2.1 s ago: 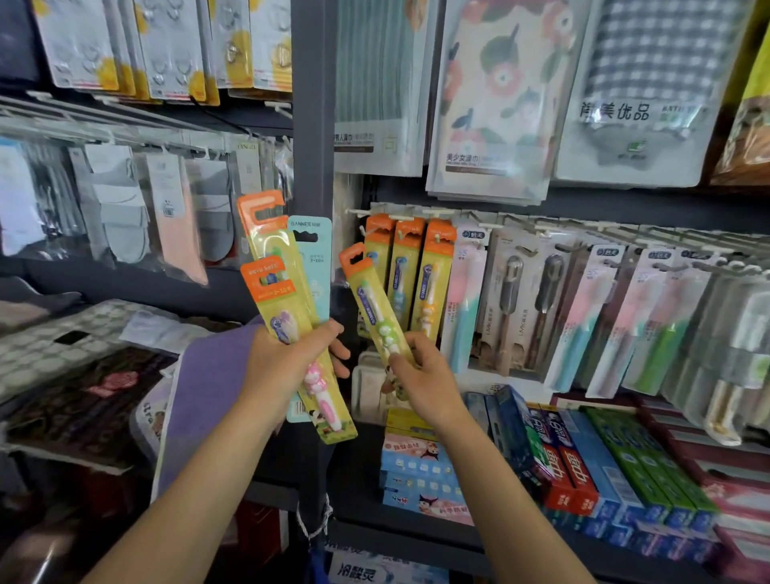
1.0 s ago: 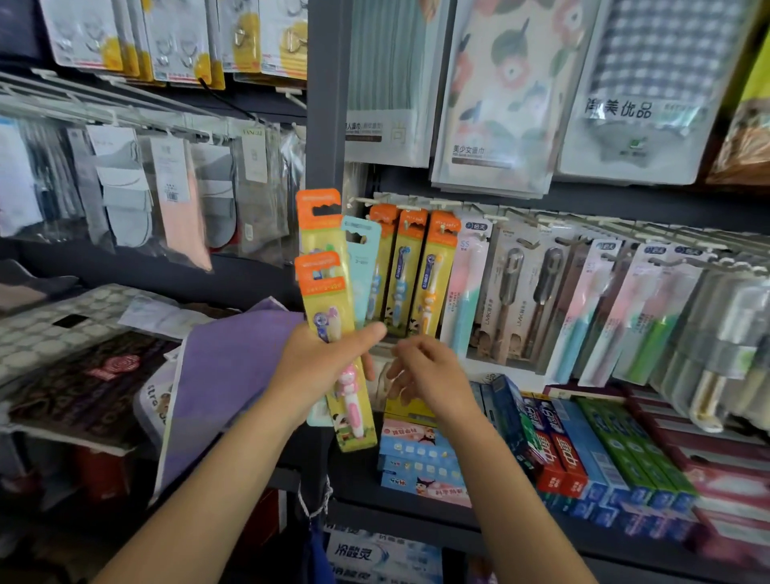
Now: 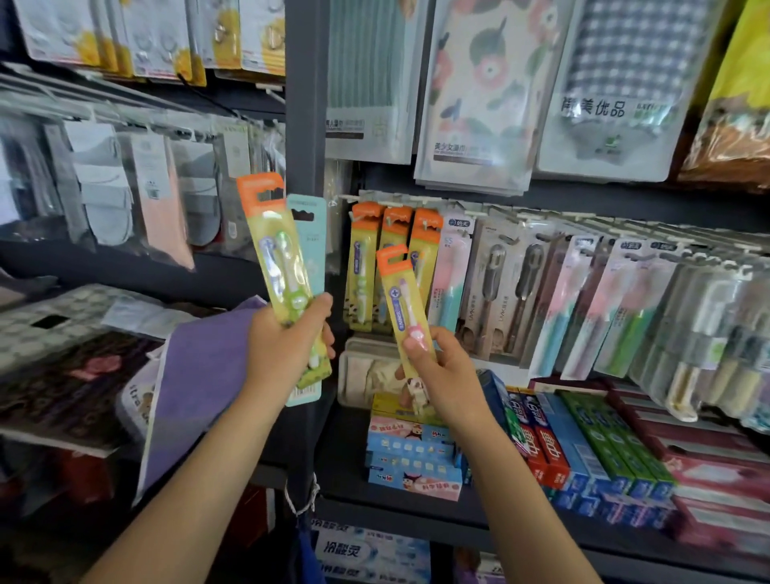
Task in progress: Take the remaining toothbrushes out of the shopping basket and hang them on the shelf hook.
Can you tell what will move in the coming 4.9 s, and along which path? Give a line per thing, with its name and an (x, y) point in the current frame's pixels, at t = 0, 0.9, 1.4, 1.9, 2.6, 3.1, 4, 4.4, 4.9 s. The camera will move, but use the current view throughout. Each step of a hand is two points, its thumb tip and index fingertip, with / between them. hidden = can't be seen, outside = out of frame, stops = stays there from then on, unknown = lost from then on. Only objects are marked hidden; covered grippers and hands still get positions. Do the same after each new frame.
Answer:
pink children's toothbrush in yellow pack: (409, 328) (386, 284) (389, 265) (389, 265) (389, 265) (389, 265) (389, 265) (389, 265) hidden
green children's toothbrush in yellow pack: (285, 279) (291, 280) (314, 291) (369, 308) (389, 310) (386, 328) (404, 299) (413, 286) (391, 279)
blue children's toothbrush in yellow pack with teal back: (310, 283) (299, 290) (309, 291) (356, 366) (364, 348) (370, 373) (320, 336) (327, 339) (321, 338)
left hand: (324, 297)/(325, 325) (325, 301)/(329, 327) (347, 313)/(345, 341) (399, 326)/(402, 328) (359, 358)/(346, 373) (369, 370)/(370, 368) (342, 316)/(342, 332) (351, 316)/(347, 341) (343, 317)/(348, 334)
right hand: (407, 337)/(406, 343) (378, 340)/(370, 350) (380, 353)/(373, 377) (381, 370)/(376, 374) (428, 353)/(414, 357) (435, 370)/(428, 394) (426, 345)/(418, 343) (433, 331)/(427, 332) (387, 335)/(379, 372)

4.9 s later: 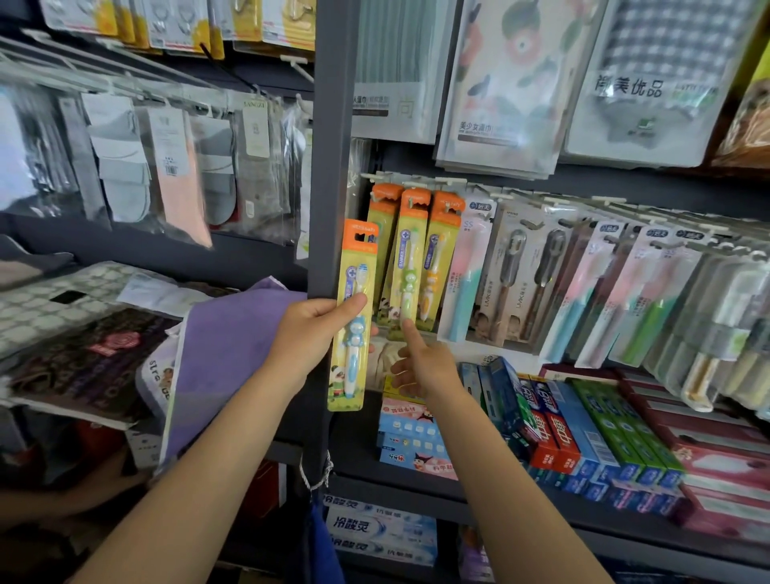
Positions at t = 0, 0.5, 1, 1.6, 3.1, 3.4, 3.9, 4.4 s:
blue children's toothbrush in yellow pack with teal back: (353, 315) (386, 288) (389, 293) (383, 255) (374, 255) stops
left hand: (364, 298)/(368, 315) (388, 278)/(399, 293) (327, 253)/(327, 249) (330, 257)/(338, 291) (388, 222)/(371, 195) (397, 262)/(395, 231) (412, 271)/(391, 249) (446, 332)/(442, 346)
right hand: (404, 318)/(394, 355) (384, 337)/(374, 331) (395, 321)/(389, 329) (375, 310)/(370, 321) (416, 263)/(432, 217) (456, 272)/(462, 265) (427, 272)/(444, 281) (459, 329)/(451, 342)

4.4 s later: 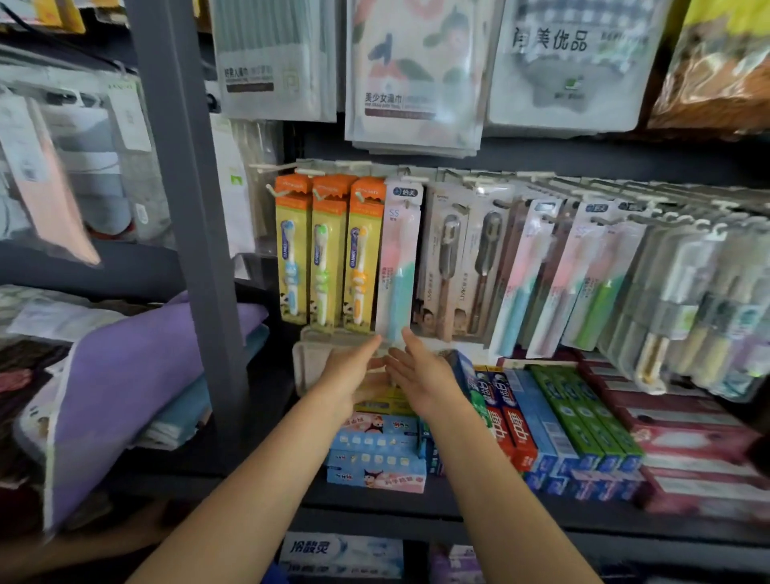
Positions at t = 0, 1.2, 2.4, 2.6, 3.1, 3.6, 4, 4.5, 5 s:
left hand: (385, 334)/(385, 350) (440, 304)/(437, 279) (457, 313)/(452, 277) (460, 301)/(456, 292) (463, 295)/(462, 301) (458, 312)/(449, 306) (500, 307)/(489, 299) (505, 299)/(498, 306) (506, 312)/(490, 316)
right hand: (399, 330)/(395, 343) (439, 334)/(422, 334) (455, 325)/(447, 330) (451, 326)/(439, 337) (457, 317)/(434, 332) (483, 343)/(467, 352) (507, 333)/(503, 344) (505, 327)/(492, 340) (550, 342)/(537, 352)

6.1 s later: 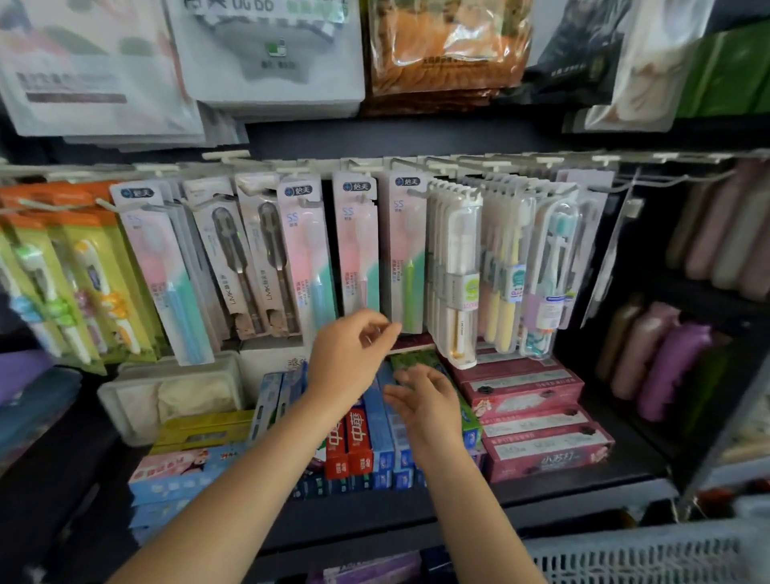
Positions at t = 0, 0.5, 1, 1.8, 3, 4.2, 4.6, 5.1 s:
left hand: (396, 324)/(391, 328) (465, 324)/(450, 318) (464, 325)/(445, 305) (465, 344)/(444, 320) (539, 336)/(526, 330) (568, 316)/(565, 323) (563, 319)/(554, 320) (554, 313)/(550, 315)
right hand: (408, 368)/(408, 368) (465, 345)/(462, 354) (508, 341)/(487, 354) (502, 356)/(488, 373) (547, 339)/(541, 340) (591, 309)/(582, 311) (584, 311)/(566, 312) (582, 308)/(562, 315)

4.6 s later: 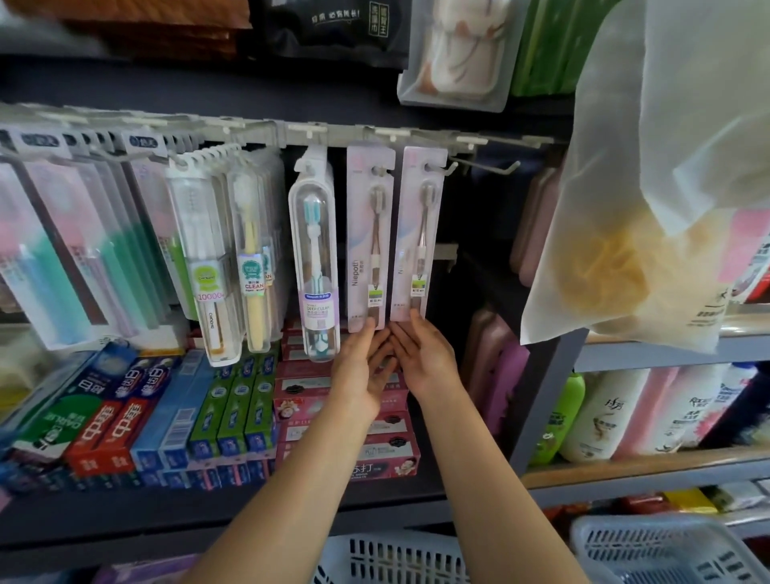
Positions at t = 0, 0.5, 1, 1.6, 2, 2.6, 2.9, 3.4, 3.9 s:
left hand: (376, 319)/(379, 319) (375, 311)/(377, 313) (375, 321)/(379, 322) (374, 321)/(377, 324) (376, 361)/(379, 366) (392, 293)/(354, 268) (379, 300)/(351, 272) (370, 308)/(344, 280) (373, 319)/(347, 297)
right hand: (408, 311)/(398, 311) (410, 308)/(399, 314) (408, 314)/(396, 316) (407, 317)/(396, 318) (417, 330)/(413, 335) (406, 275)/(390, 275) (386, 296)/(386, 276) (377, 311)/(377, 282) (382, 321)/(385, 294)

